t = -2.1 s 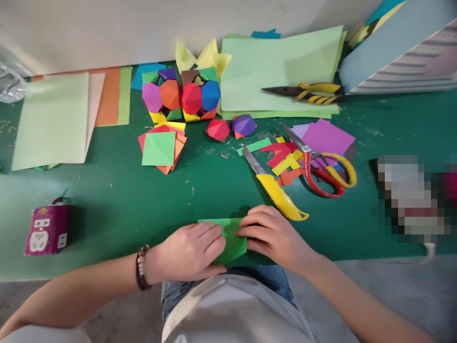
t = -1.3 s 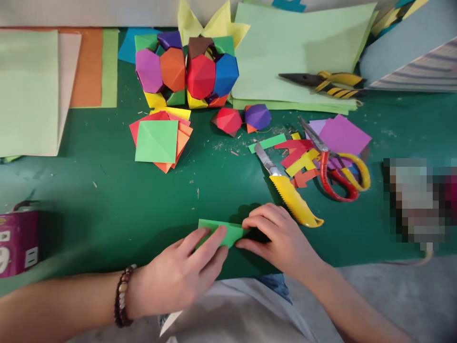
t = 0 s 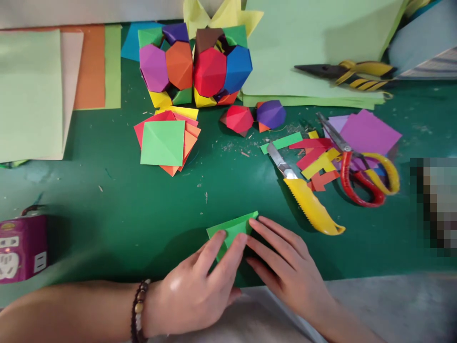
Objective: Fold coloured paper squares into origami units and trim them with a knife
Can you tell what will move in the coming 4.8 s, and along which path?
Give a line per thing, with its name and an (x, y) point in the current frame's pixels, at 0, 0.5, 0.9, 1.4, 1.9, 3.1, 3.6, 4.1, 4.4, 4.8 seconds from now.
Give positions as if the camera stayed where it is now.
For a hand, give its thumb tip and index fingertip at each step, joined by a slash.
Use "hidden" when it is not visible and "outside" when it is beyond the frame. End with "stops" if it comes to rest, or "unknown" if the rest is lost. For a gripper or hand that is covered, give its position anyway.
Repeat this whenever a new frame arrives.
left hand: (239, 289)/(241, 250) (232, 286)/(241, 257) (230, 285)/(245, 260) (228, 279)/(239, 253) (228, 277)/(237, 250) (239, 284)/(238, 244) (243, 278)/(241, 245) (236, 279)/(239, 249) (235, 279)/(239, 248) (235, 284)/(239, 252)
right hand: (256, 254)/(244, 239) (250, 250)/(237, 234) (249, 250)/(237, 232) (247, 248)/(237, 231) (247, 247)/(237, 230) (252, 248)/(243, 229) (256, 253)/(245, 231) (258, 244)/(247, 224) (259, 245)/(248, 224) (260, 241)/(249, 220)

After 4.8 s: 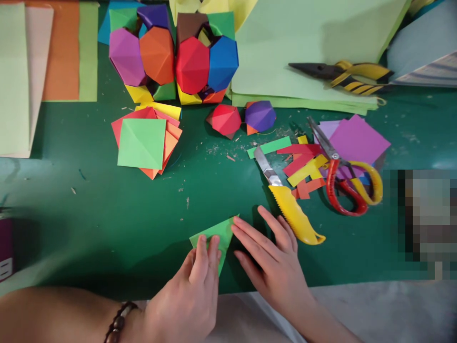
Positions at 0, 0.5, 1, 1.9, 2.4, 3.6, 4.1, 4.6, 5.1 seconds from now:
left hand: (213, 291)/(219, 259) (212, 287)/(219, 256) (210, 283)/(220, 256) (212, 286)/(221, 257) (211, 286)/(220, 256) (227, 301)/(219, 251) (220, 289)/(218, 247) (218, 286)/(220, 247) (218, 286)/(221, 248)
right hand: (239, 250)/(229, 229) (242, 248)/(232, 225) (246, 224)/(242, 220) (237, 228)/(233, 230) (237, 246)/(228, 243) (234, 253)/(231, 254) (232, 244)/(233, 253) (235, 242)/(236, 254) (234, 220)/(236, 230)

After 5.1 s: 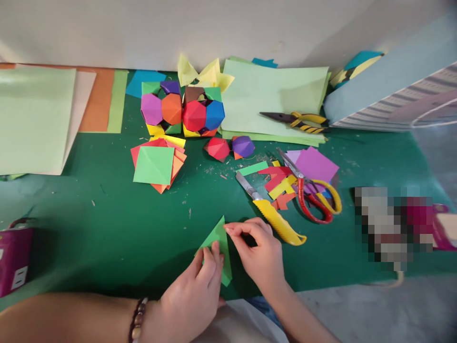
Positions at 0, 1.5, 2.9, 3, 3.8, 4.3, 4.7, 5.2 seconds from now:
green folded paper: (219, 247) (221, 249) (231, 247) (233, 250) (246, 284) (242, 274) (235, 254) (231, 250)
left hand: (220, 296)/(222, 255) (225, 297)/(221, 254) (231, 277)/(227, 273) (233, 279)/(228, 274) (223, 290)/(225, 289) (227, 287)/(222, 288) (222, 275)/(223, 280) (221, 277)/(225, 269)
right hand: (232, 227)/(234, 236) (227, 221)/(225, 223) (259, 264)/(241, 256) (258, 269)/(242, 264) (264, 280)/(246, 280) (249, 272)/(240, 269) (235, 261)/(246, 261) (234, 261)/(241, 255)

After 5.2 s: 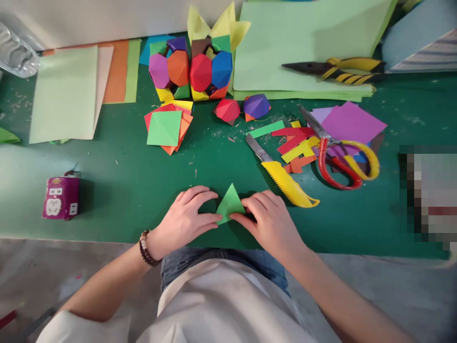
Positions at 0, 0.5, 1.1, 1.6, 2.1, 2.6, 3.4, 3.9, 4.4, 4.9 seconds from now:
green folded paper: (230, 205) (229, 206) (226, 199) (226, 198) (226, 198) (227, 206) (219, 208) (215, 215) (230, 158) (225, 168)
yellow utility knife: (279, 174) (279, 174) (279, 174) (279, 174) (279, 174) (279, 174) (279, 174) (277, 167) (259, 141) (273, 143)
left hand: (217, 224)/(222, 219) (224, 232)/(229, 221) (218, 222)/(230, 214) (217, 221)/(233, 214) (220, 222)/(233, 216) (217, 223)/(231, 215) (216, 223)/(225, 214) (221, 219)/(218, 200) (243, 152)/(231, 153) (225, 153)/(228, 151)
right hand: (231, 214)/(240, 210) (246, 231)/(240, 229) (238, 217)/(238, 220) (249, 207)/(247, 209) (258, 200)/(252, 196) (244, 212)/(242, 219) (270, 198)/(279, 182) (287, 180)/(290, 160) (242, 156)/(250, 146) (251, 154)/(265, 149)

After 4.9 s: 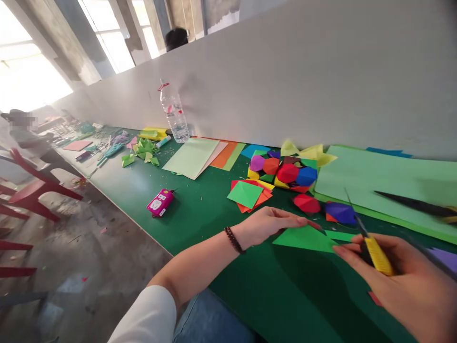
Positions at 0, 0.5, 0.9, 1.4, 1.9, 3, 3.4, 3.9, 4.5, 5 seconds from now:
green folded paper: (307, 239) (308, 219) (270, 190) (277, 196) (275, 195) (277, 193) (284, 194) (284, 193) (290, 199) (289, 199)
yellow utility knife: (371, 243) (381, 234) (341, 236) (339, 233) (339, 230) (345, 229) (343, 231) (349, 229) (345, 231) (343, 230)
left hand: (313, 222)/(314, 226) (332, 227)/(330, 227) (279, 187)/(277, 188) (305, 205)/(292, 200) (302, 203)/(287, 198) (302, 201)/(287, 196) (302, 198)/(291, 199) (301, 196)/(289, 195) (308, 203)/(298, 200) (296, 194)/(291, 192)
right hand: (341, 241)/(360, 243) (342, 232)/(358, 234) (339, 240)/(341, 221) (341, 235)/(342, 220) (343, 233)/(346, 223) (354, 233)/(353, 222) (348, 234)/(349, 221) (358, 234)/(358, 220) (356, 236)/(351, 220) (352, 235)/(350, 222)

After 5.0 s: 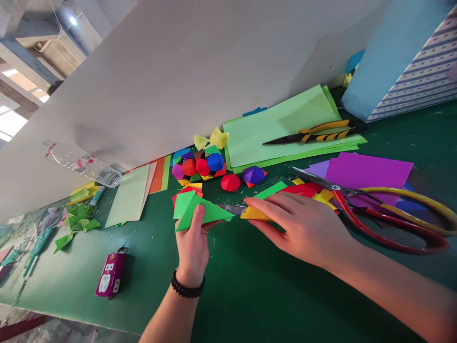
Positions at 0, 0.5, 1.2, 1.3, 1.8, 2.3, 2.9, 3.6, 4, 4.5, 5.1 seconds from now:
left hand: (200, 205)/(202, 201) (203, 205)/(200, 201) (194, 203)/(204, 200) (196, 203)/(204, 199) (208, 206)/(206, 202) (212, 208)/(211, 204) (202, 205)/(202, 203) (204, 204)/(201, 203) (208, 206)/(201, 201) (205, 206)/(201, 203) (210, 208)/(204, 203)

